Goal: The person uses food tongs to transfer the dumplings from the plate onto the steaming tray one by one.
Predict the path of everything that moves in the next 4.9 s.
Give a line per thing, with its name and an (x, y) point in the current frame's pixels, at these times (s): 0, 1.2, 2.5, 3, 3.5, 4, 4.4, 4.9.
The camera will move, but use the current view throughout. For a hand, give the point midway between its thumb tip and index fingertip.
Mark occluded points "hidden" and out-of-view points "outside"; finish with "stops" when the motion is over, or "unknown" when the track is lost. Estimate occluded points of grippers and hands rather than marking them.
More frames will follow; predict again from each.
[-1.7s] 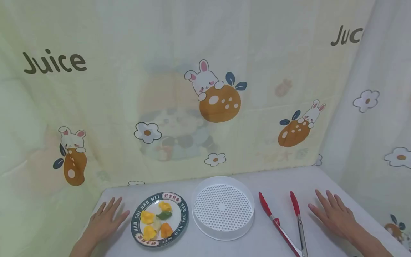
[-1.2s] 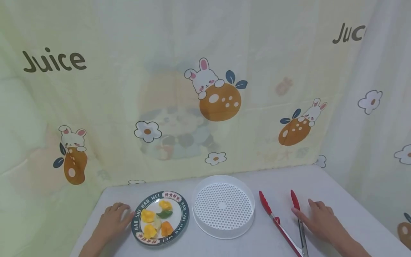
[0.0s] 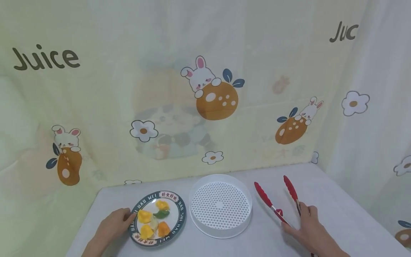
red-tipped metal tongs: (288, 213) (268, 206) (231, 209) (217, 215) (202, 226) (194, 234) (192, 233) (192, 231)
right hand: (294, 214) (274, 204) (237, 207) (222, 213) (209, 225) (201, 234) stops

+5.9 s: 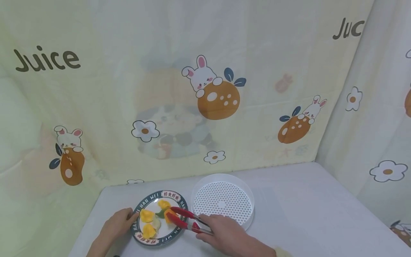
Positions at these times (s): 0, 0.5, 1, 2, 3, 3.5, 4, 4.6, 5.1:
red-tipped metal tongs: (196, 224) (206, 219) (221, 211) (233, 214) (227, 205) (220, 209) (212, 212) (200, 219) (192, 223)
orange dumpling: (170, 216) (176, 210) (190, 199) (207, 205) stops
right hand: (204, 226) (212, 222) (225, 213) (238, 215) (233, 204) (227, 208) (219, 211) (208, 219) (199, 224)

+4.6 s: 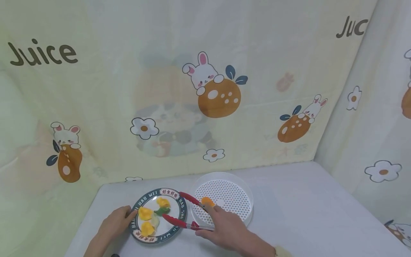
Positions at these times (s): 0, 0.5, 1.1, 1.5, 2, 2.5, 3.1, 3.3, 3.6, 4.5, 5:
red-tipped metal tongs: (199, 217) (191, 222) (189, 219) (191, 219) (192, 218) (198, 217) (211, 217) (215, 216) (223, 213) (244, 207) (244, 209)
green dumpling: (162, 211) (162, 211) (160, 212) (161, 210) (161, 208) (164, 206) (176, 203) (179, 200) (187, 196) (214, 192) (215, 194)
right hand: (207, 217) (198, 223) (197, 224) (199, 224) (198, 222) (204, 221) (216, 221) (220, 219) (228, 215) (249, 210) (249, 212)

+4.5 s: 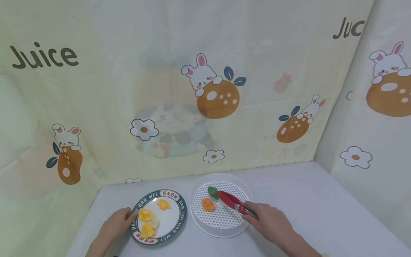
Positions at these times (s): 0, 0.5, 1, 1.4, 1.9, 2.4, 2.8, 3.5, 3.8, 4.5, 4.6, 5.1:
red-tipped metal tongs: (243, 208) (244, 209) (243, 204) (238, 200) (228, 199) (213, 200) (202, 204) (185, 208) (185, 210) (185, 208) (186, 206) (190, 207)
yellow dumpling: (163, 204) (163, 204) (163, 204) (163, 204) (163, 204) (163, 204) (163, 204) (163, 204) (163, 204) (163, 198) (163, 196) (166, 196)
right hand: (249, 210) (249, 213) (249, 205) (243, 201) (233, 198) (219, 201) (209, 203) (194, 209) (193, 212) (193, 209) (193, 208) (196, 209)

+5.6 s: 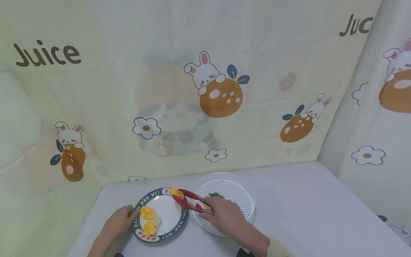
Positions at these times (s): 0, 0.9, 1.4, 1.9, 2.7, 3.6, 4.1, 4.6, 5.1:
red-tipped metal tongs: (201, 205) (229, 199) (245, 195) (246, 197) (243, 192) (214, 205) (193, 216) (184, 221) (182, 222)
yellow dumpling: (177, 193) (205, 183) (223, 182) (224, 186) stops
right hand: (208, 207) (235, 200) (251, 199) (252, 201) (250, 195) (223, 206) (201, 215) (192, 220) (191, 222)

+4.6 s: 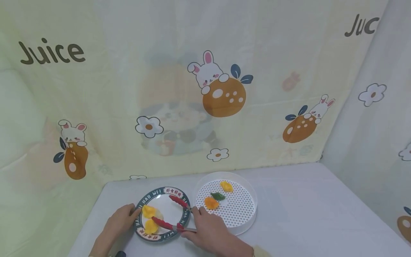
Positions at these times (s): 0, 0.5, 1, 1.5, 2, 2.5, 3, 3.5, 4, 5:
red-tipped metal tongs: (186, 220) (184, 221) (183, 221) (185, 221) (193, 219) (209, 215) (227, 212) (243, 212) (252, 213) (250, 201)
white dumpling: (159, 216) (159, 216) (164, 211) (163, 210) (168, 206) (183, 202) (202, 196) (218, 196) (230, 199) hidden
right hand: (194, 219) (192, 221) (193, 224) (194, 224) (200, 220) (216, 218) (234, 214) (249, 215) (258, 216) (256, 201)

